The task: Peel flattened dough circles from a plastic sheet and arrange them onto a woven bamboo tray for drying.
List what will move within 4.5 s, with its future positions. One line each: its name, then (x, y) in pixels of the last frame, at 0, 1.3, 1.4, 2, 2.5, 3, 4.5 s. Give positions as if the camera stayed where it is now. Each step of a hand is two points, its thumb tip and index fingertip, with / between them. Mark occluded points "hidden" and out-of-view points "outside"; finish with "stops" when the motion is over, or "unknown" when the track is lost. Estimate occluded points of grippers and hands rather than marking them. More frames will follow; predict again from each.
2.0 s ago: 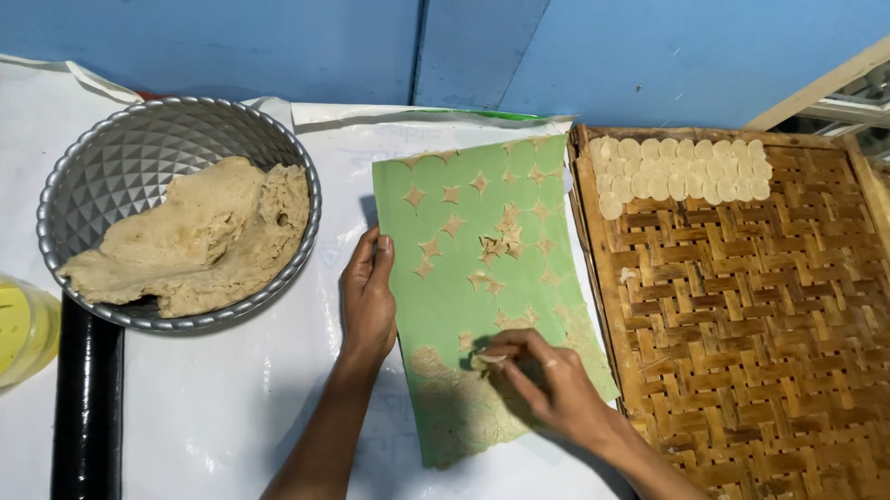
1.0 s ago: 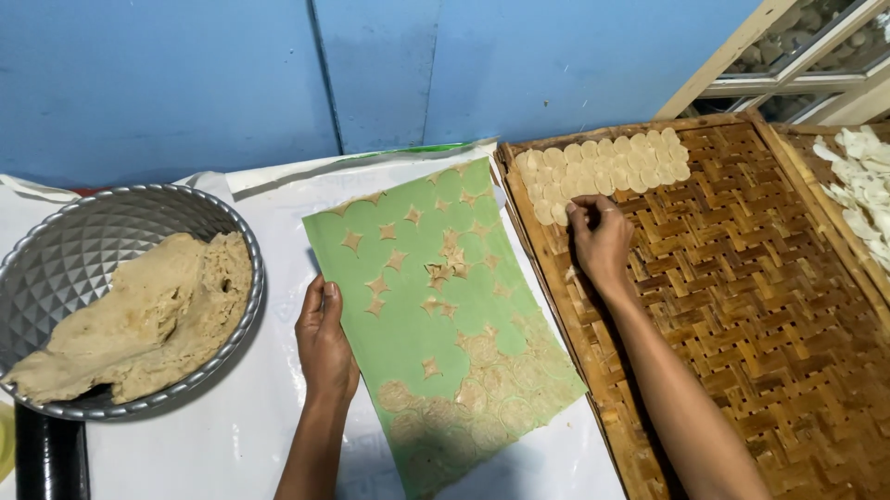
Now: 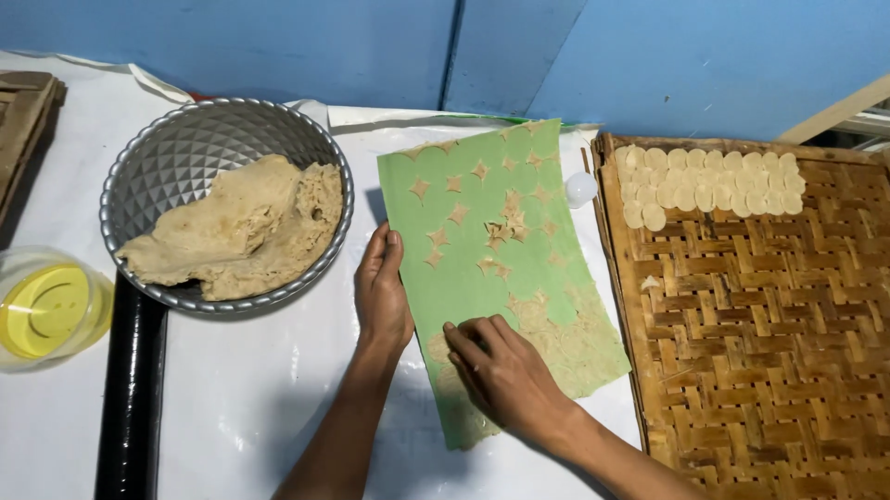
flat dough circle: hidden (461, 332) (488, 312) (665, 239) (682, 221) stops
right hand: (455, 356)/(446, 326) (471, 339)/(464, 338) (503, 322)/(497, 313) (674, 243)/(677, 237) (686, 222)/(692, 215) (682, 226)/(695, 211) (577, 313)/(582, 303)

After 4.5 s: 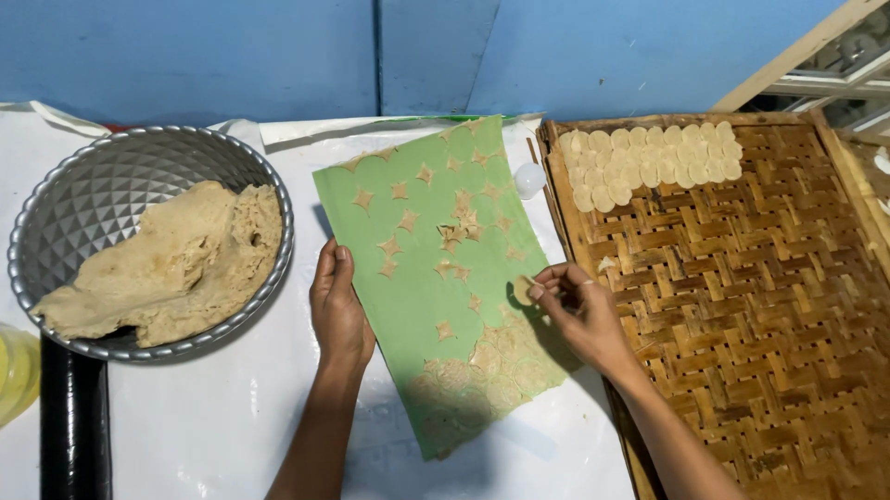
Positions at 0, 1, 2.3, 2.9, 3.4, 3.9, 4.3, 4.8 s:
green plastic sheet: (451, 281) (454, 276) (429, 258) (428, 259) (432, 256) (435, 255) (431, 251) (427, 248)
flat dough circle: (530, 286) (646, 189) stops
flat dough circle: hidden hidden (519, 314) (524, 316) (628, 228) (663, 183) stops
left hand: (340, 252)/(345, 228) (344, 246)/(351, 222) (334, 250)/(340, 247) (336, 251)/(339, 248) (340, 246)/(344, 244) (342, 245)/(345, 245) (356, 254)/(350, 229) (346, 251)/(341, 223)
right hand: (534, 295)/(538, 285) (652, 190)/(659, 178) (538, 319)/(534, 305) (536, 318)/(532, 310) (643, 228)/(645, 224) (670, 182)/(671, 179) (635, 223)/(639, 207) (561, 304)/(556, 293)

